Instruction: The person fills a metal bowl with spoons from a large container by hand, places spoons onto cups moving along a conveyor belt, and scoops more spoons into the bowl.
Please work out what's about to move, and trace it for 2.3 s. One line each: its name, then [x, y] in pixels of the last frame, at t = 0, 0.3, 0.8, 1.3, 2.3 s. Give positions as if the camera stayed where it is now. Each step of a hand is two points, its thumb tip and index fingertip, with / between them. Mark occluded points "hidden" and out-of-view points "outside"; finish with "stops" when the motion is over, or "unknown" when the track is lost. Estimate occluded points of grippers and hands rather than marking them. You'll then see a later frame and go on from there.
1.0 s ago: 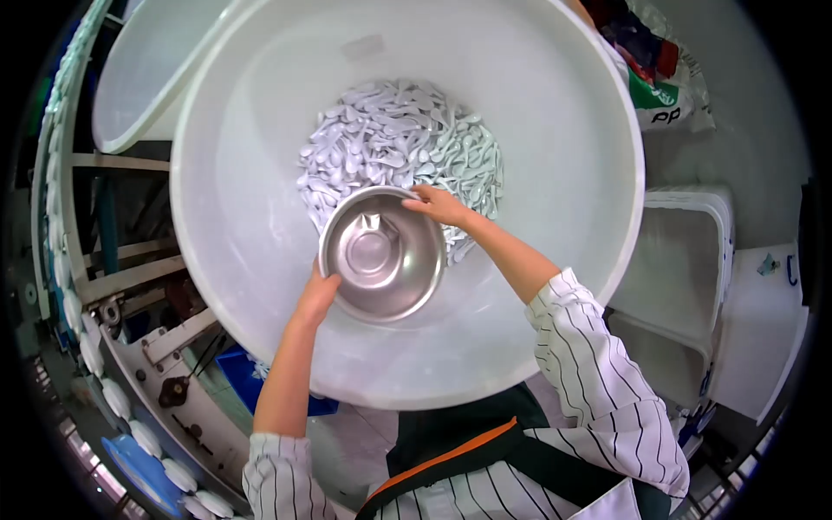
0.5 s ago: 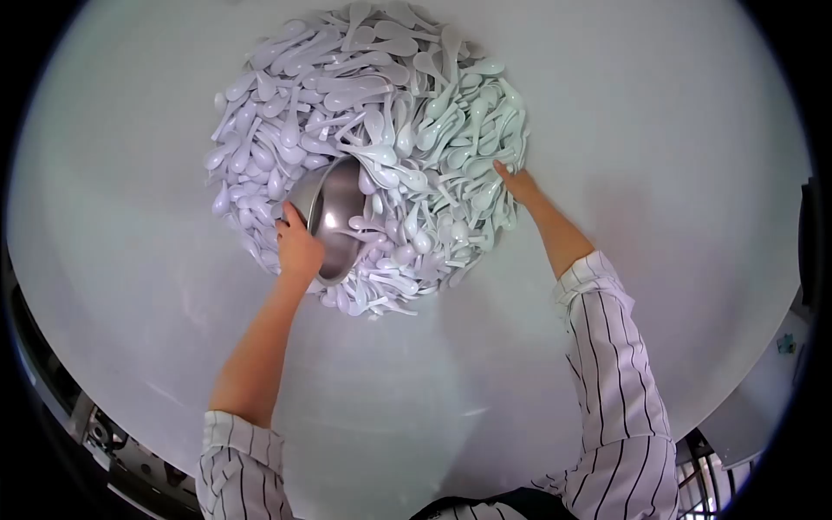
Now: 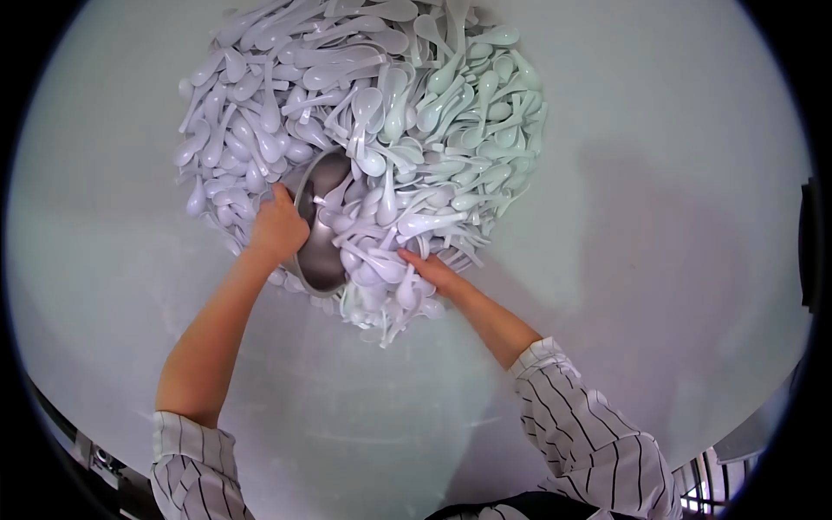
metal bowl: [318, 221] [316, 220] [343, 249] [344, 253] hidden
bunch of white spoons: [377, 253] [353, 223] [337, 230] [321, 220] hidden
left hand: [293, 219]/[276, 194] [292, 192]/[285, 178] [319, 285]/[324, 283] [324, 290]/[328, 284] outside
right hand: [399, 250]/[400, 256] [352, 248]/[366, 243] [261, 30]/outside [311, 211]/[312, 184] unknown

